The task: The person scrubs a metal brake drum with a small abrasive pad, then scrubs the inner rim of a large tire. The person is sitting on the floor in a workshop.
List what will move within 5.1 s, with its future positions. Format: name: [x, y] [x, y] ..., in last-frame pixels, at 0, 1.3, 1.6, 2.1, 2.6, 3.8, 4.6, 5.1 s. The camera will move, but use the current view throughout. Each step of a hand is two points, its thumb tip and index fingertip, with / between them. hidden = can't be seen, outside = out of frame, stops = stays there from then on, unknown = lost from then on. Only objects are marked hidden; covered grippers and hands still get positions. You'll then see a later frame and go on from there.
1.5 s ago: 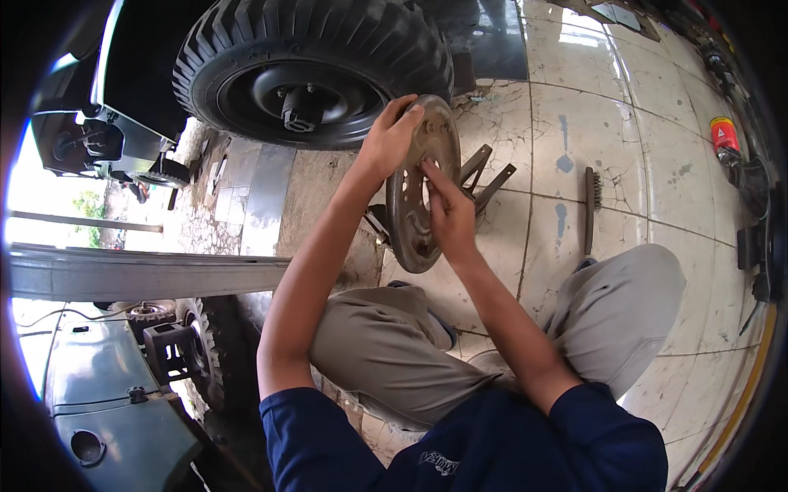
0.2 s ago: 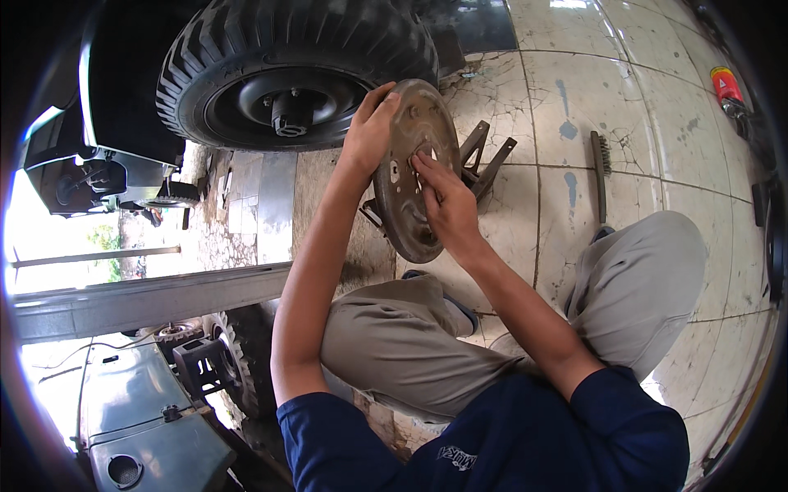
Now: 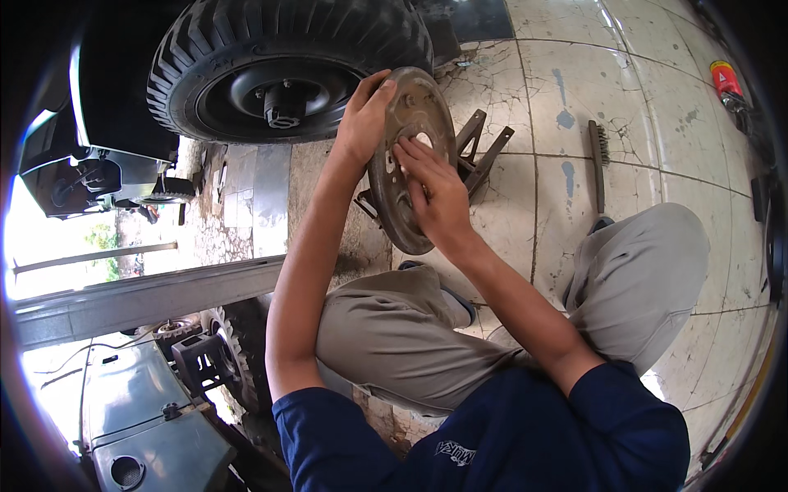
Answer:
round rusty metal brake plate: [411, 160] [412, 157] [409, 160] [411, 161] [409, 165] [413, 168] [404, 192] [403, 200]
small brown abrasive pad: [404, 143] [395, 142] [393, 155] [424, 175] [413, 174] [442, 177] [430, 180] hidden
left hand: [385, 82]/[390, 77] [382, 79]/[389, 72] [384, 79]/[389, 72] [385, 72]/[392, 67] [385, 69]/[400, 66] [383, 62]/[405, 63] [389, 60]/[412, 77] unknown
right hand: [413, 175]/[398, 149] [405, 180]/[392, 149] [410, 182]/[392, 155] [417, 197]/[408, 174] [414, 203]/[410, 180] [431, 193]/[433, 177] [423, 179]/[414, 158] [420, 186]/[415, 162]

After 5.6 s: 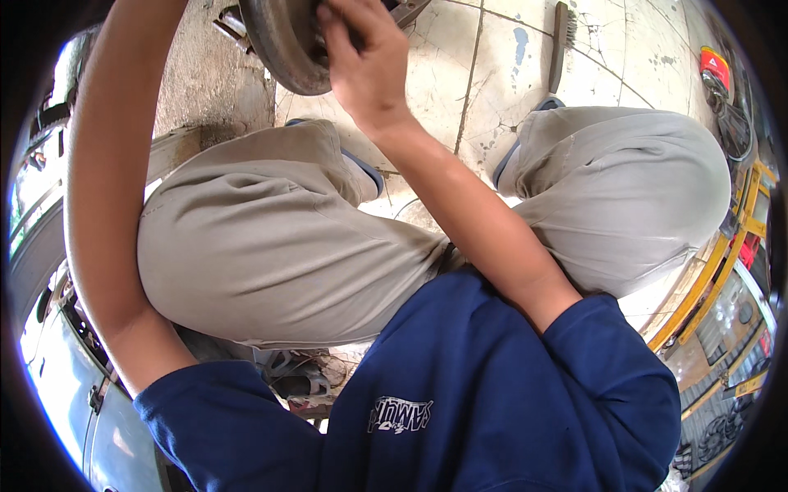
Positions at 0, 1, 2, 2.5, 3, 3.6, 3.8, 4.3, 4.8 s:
round rusty metal brake plate: [293, 27] outside outside outside outside outside outside outside outside
right hand: [328, 14]/outside [319, 27]/outside [314, 21]/outside [325, 33]/outside [296, 27]/outside [315, 17]/outside [338, 11]/outside [311, 20]/outside [351, 17]/outside

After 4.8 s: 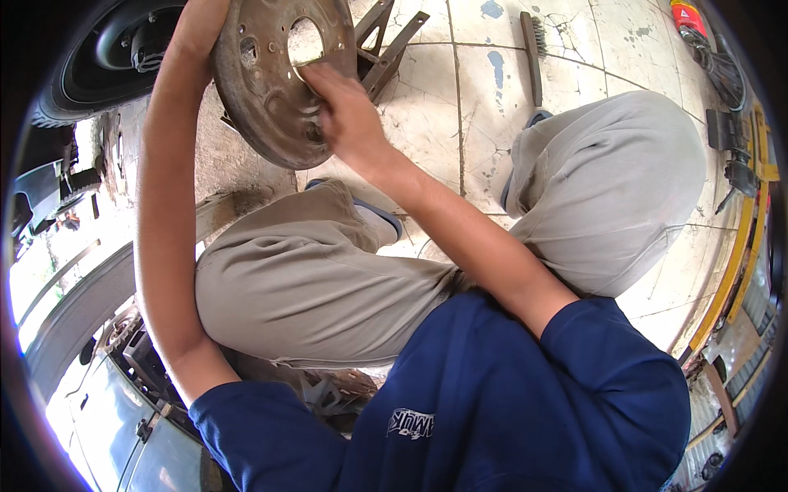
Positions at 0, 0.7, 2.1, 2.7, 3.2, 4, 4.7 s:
small brown abrasive pad: [314, 74] [330, 79] [302, 59] [300, 38] [326, 49] [333, 88] [309, 73]
right hand: [324, 100]/[306, 65] [337, 97]/[321, 62] [317, 82]/[295, 41] [310, 62]/[287, 27] [334, 73]/[321, 40] [339, 115]/[322, 74] [315, 103]/[296, 61]

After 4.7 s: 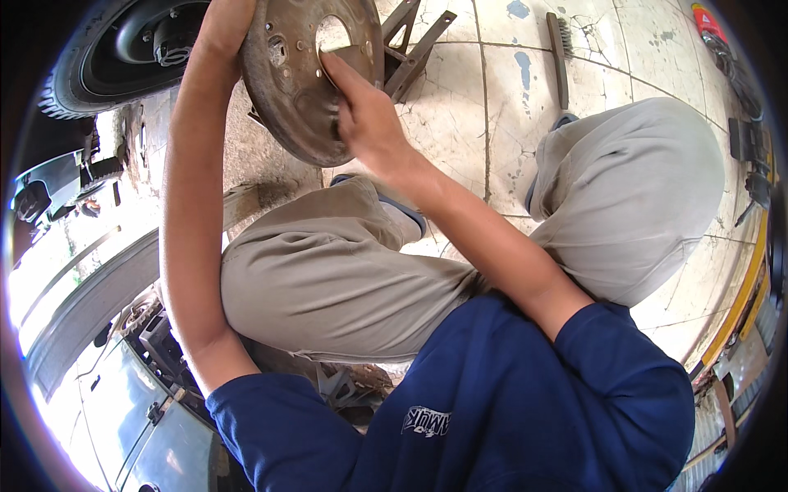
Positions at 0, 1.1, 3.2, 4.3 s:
small brown abrasive pad: [342, 65] [353, 11] [331, 74] [336, 72]
right hand: [347, 95]/[329, 52] [357, 42]/outside [348, 98]/[328, 63] [352, 95]/[332, 64]

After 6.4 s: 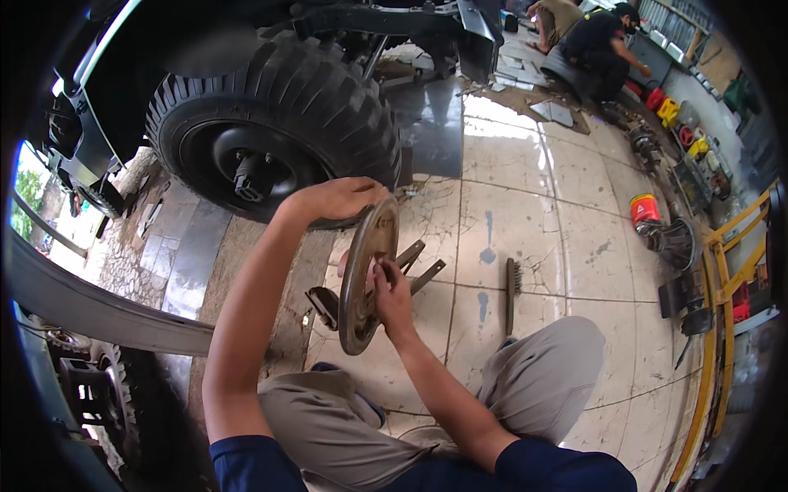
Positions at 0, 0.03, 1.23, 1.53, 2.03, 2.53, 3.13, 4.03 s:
round rusty metal brake plate: [368, 274] [370, 273] [411, 261] [399, 278] [359, 293] [361, 296] [357, 307] [355, 290]
small brown abrasive pad: [372, 271] [376, 268] [392, 201] hidden hidden hidden [344, 283] [342, 248]
left hand: [388, 192]/[375, 189] [384, 191]/[372, 186] [376, 212]/[375, 213] [359, 219]/[358, 217] [330, 220]/[328, 216] [319, 218]/[316, 213] [312, 217]/[308, 213] [305, 218]/[299, 214]
right hand: [374, 264]/[378, 254] [377, 265]/[378, 257] [403, 208]/[371, 190] [399, 200]/[363, 191] [376, 236]/[342, 233] [380, 251]/[339, 240] [381, 265]/[347, 251] [380, 247]/[345, 235]

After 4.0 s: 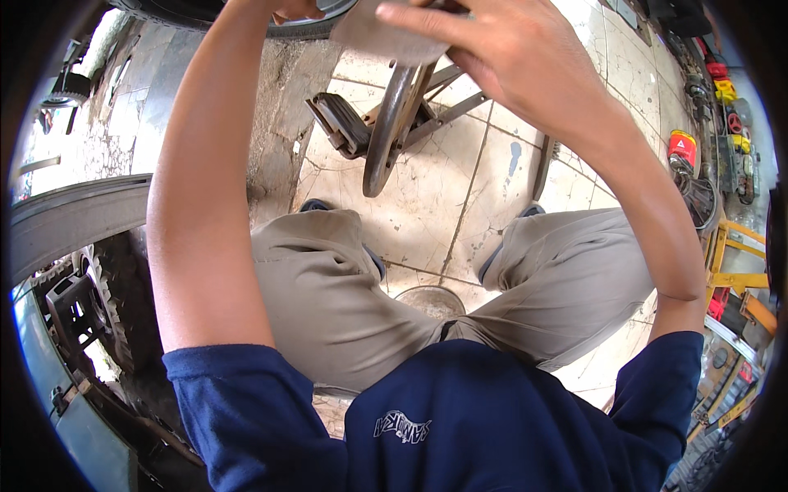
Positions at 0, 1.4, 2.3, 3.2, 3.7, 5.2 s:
round rusty metal brake plate: [399, 105] [405, 96] [410, 88] [407, 93] [407, 97] [404, 91]
small brown abrasive pad: [388, 34] [416, 8] [399, 29] [392, 47] [390, 44] [405, 14]
right hand: [454, 45]/[400, 12] [422, 117]/[378, 37] [405, 146]/[367, 70] [388, 109]/[350, 63] [372, 139]/[351, 62] [389, 96]/[370, 7]

